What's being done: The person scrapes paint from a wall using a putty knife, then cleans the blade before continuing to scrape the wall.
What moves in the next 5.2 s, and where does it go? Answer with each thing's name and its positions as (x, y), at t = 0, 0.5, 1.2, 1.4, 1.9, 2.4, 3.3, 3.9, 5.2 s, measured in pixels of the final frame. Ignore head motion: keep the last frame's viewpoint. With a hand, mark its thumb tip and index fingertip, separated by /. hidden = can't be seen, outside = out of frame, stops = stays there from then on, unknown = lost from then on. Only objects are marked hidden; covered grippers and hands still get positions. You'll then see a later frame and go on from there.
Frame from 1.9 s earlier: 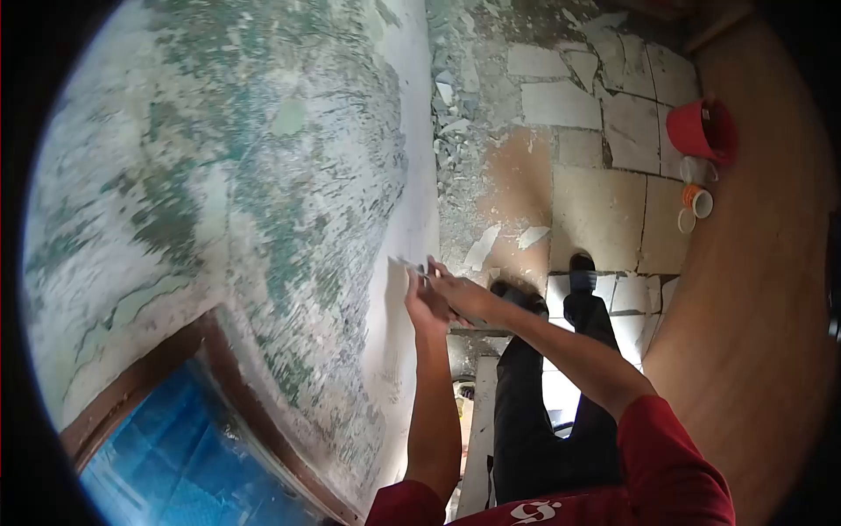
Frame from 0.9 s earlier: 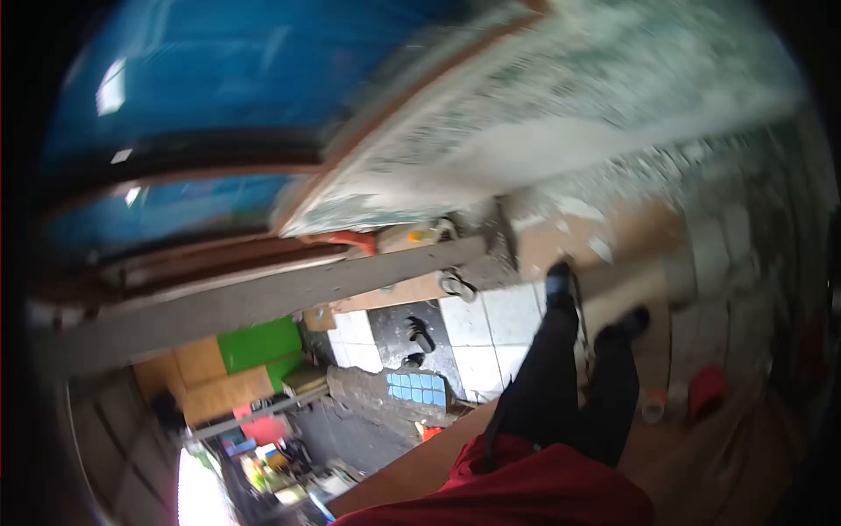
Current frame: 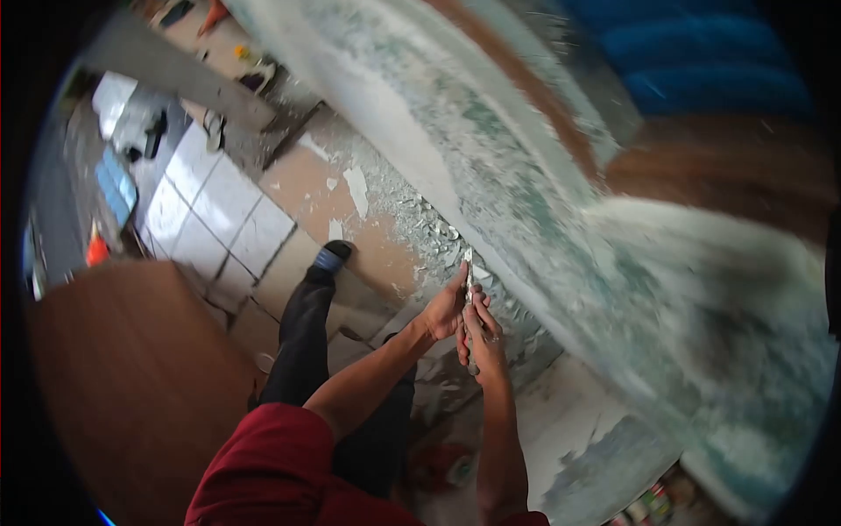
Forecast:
metal putty knife: (470, 292) (463, 225) (461, 237) (454, 220) (460, 234) (452, 214) (453, 223) (453, 222) (456, 228)
left hand: (463, 259)/(468, 290) (454, 212)/(461, 232) (455, 216)/(466, 238) (445, 207)/(462, 225) (456, 213)/(466, 236) (445, 202)/(461, 224) (449, 208)/(458, 232) (450, 206)/(459, 230) (452, 211)/(462, 237)
right hand: (470, 306)/(466, 296) (460, 240)/(459, 241) (457, 250)/(453, 260) (454, 238)/(450, 245) (459, 248)/(454, 253) (449, 231)/(446, 234) (454, 241)/(452, 245) (455, 238)/(450, 242) (453, 245)/(450, 246)

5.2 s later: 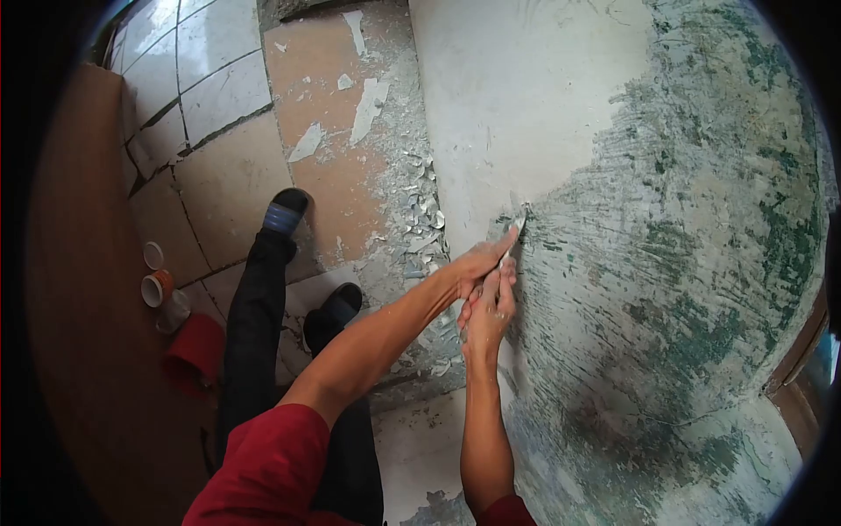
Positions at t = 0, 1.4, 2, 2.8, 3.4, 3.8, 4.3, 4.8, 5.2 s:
metal putty knife: (509, 250) (503, 229) (500, 214) (498, 207) (515, 252) (515, 236) (510, 244) (507, 230) (508, 242)
left hand: (515, 225)/(503, 263) (510, 204)/(501, 240) (507, 188)/(494, 223) (508, 185)/(495, 218) (525, 220)/(518, 254) (522, 214)/(514, 251) (520, 217)/(509, 255) (516, 203)/(507, 242) (520, 220)/(509, 252)
right hand: (498, 272)/(485, 266) (492, 249)/(477, 251) (488, 235)/(477, 229) (482, 227)/(471, 220) (508, 266)/(491, 267) (508, 256)/(493, 255) (496, 264)/(480, 265) (492, 250)/(477, 251) (497, 255)/(481, 256)

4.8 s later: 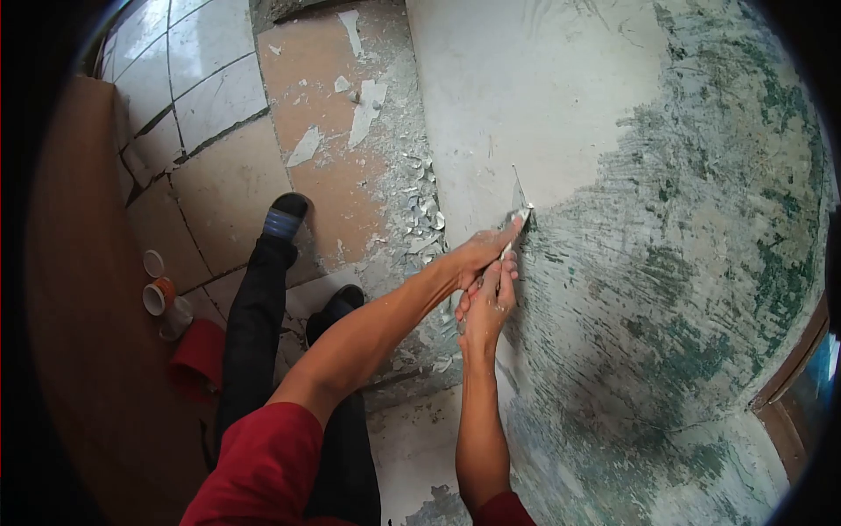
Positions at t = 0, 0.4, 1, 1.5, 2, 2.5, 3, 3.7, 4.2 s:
metal putty knife: (510, 243) (511, 255) (514, 258) (508, 244) (510, 227) (510, 237) (494, 175) (472, 359) (479, 390)
left hand: (519, 216)/(510, 254) (522, 233)/(512, 262) (526, 232)/(514, 266) (519, 222)/(509, 258) (519, 203)/(511, 242) (519, 198)/(508, 238) (498, 147)/(497, 188) (495, 314)/(483, 343) (489, 336)/(492, 365)
right hand: (495, 264)/(480, 263) (501, 269)/(484, 269) (501, 275)/(485, 280) (494, 266)/(477, 266) (499, 248)/(489, 240) (498, 246)/(488, 242) (485, 193)/(473, 194) (456, 391)/(454, 368) (472, 424)/(469, 388)

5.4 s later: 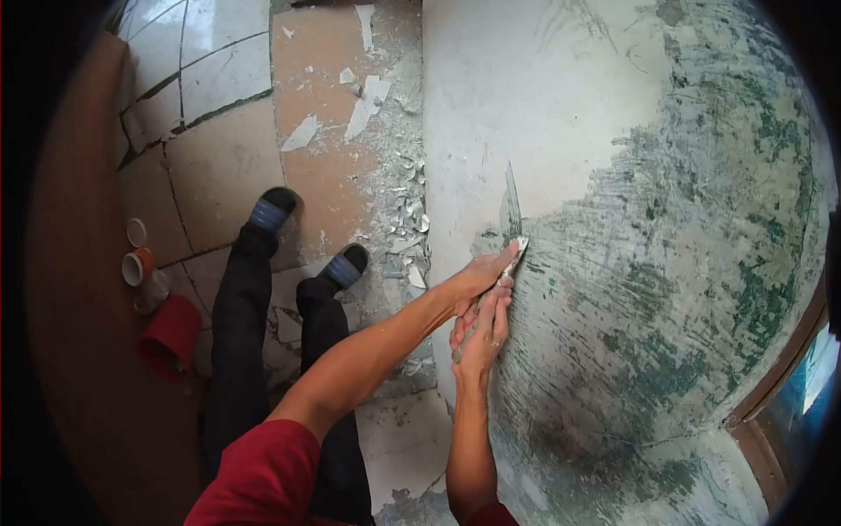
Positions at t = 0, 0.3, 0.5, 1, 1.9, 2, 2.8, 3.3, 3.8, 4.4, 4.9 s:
metal putty knife: (507, 272) (505, 279) (506, 255) (510, 254) (506, 253) (503, 231) (503, 226) (503, 214) (499, 234) (498, 186) (514, 253)
left hand: (519, 235)/(509, 270) (522, 242)/(510, 276) (516, 224)/(507, 261) (519, 227)/(508, 265) (517, 217)/(502, 258) (512, 204)/(498, 245) (514, 198)/(497, 237) (512, 179)/(501, 219) (510, 196)/(496, 237) (500, 158)/(493, 199) (523, 215)/(517, 255)
right hand: (496, 288)/(492, 272) (496, 296)/(493, 279) (489, 280)/(477, 271) (502, 278)/(482, 276) (497, 276)/(480, 272) (490, 255)/(473, 252) (491, 247)/(474, 249) (494, 233)/(482, 227) (489, 248)/(475, 245) (486, 203)/(472, 204) (502, 278)/(486, 274)

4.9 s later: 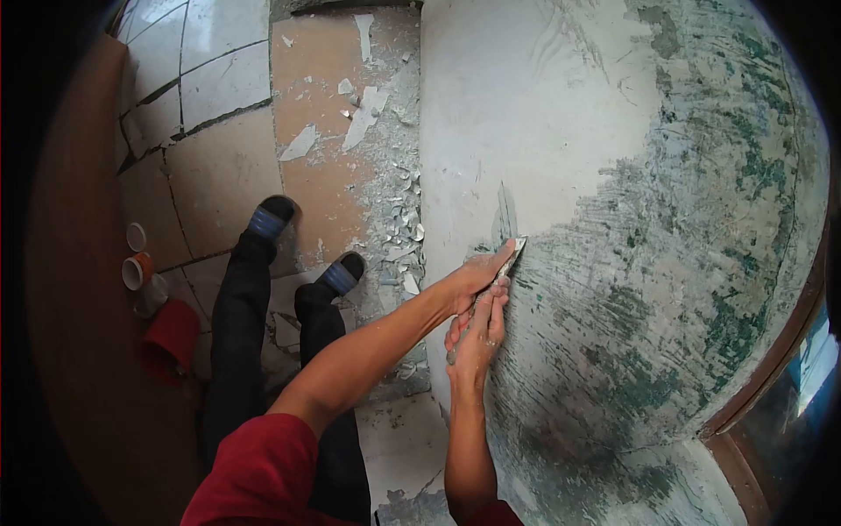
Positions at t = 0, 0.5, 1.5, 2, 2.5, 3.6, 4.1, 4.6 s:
metal putty knife: (503, 271) (504, 268) (497, 241) (502, 249) (494, 210) (496, 239) (509, 287) (503, 288)
left hand: (513, 235)/(507, 273) (516, 240)/(504, 277) (508, 214)/(496, 250) (509, 212)/(496, 252) (499, 184)/(490, 219) (500, 211)/(503, 241) (521, 253)/(516, 289) (518, 254)/(507, 290)
right hand: (491, 295)/(477, 291) (492, 293)/(477, 292) (486, 264)/(469, 265) (491, 272)/(480, 262) (483, 231)/(466, 231) (485, 260)/(473, 256) (499, 309)/(485, 303) (491, 305)/(476, 300)

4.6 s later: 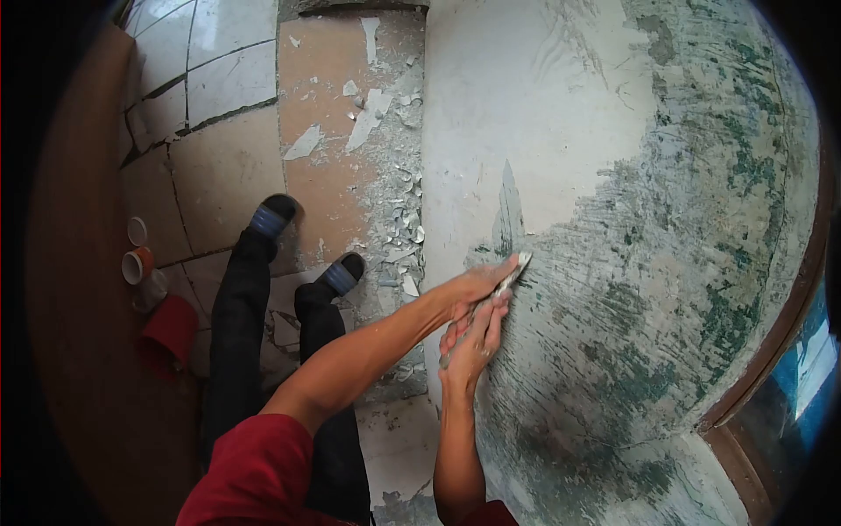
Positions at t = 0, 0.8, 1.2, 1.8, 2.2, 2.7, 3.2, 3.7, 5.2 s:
metal putty knife: (503, 285) (507, 251) (505, 275) (508, 289) (513, 273) (512, 278) (514, 236) (509, 267) (489, 188)
left hand: (518, 253)/(508, 288) (519, 220)/(510, 260) (518, 237)/(513, 273) (522, 245)/(514, 286) (527, 239)/(517, 275) (526, 244)/(518, 278) (521, 213)/(513, 253) (522, 233)/(514, 270) (495, 165)/(497, 195)
right hand: (492, 302)/(477, 298) (501, 270)/(484, 272) (497, 293)/(476, 293) (500, 306)/(481, 303) (501, 293)/(490, 285) (502, 299)/(490, 291) (507, 269)/(494, 264) (500, 285)/(484, 285) (489, 196)/(486, 190)

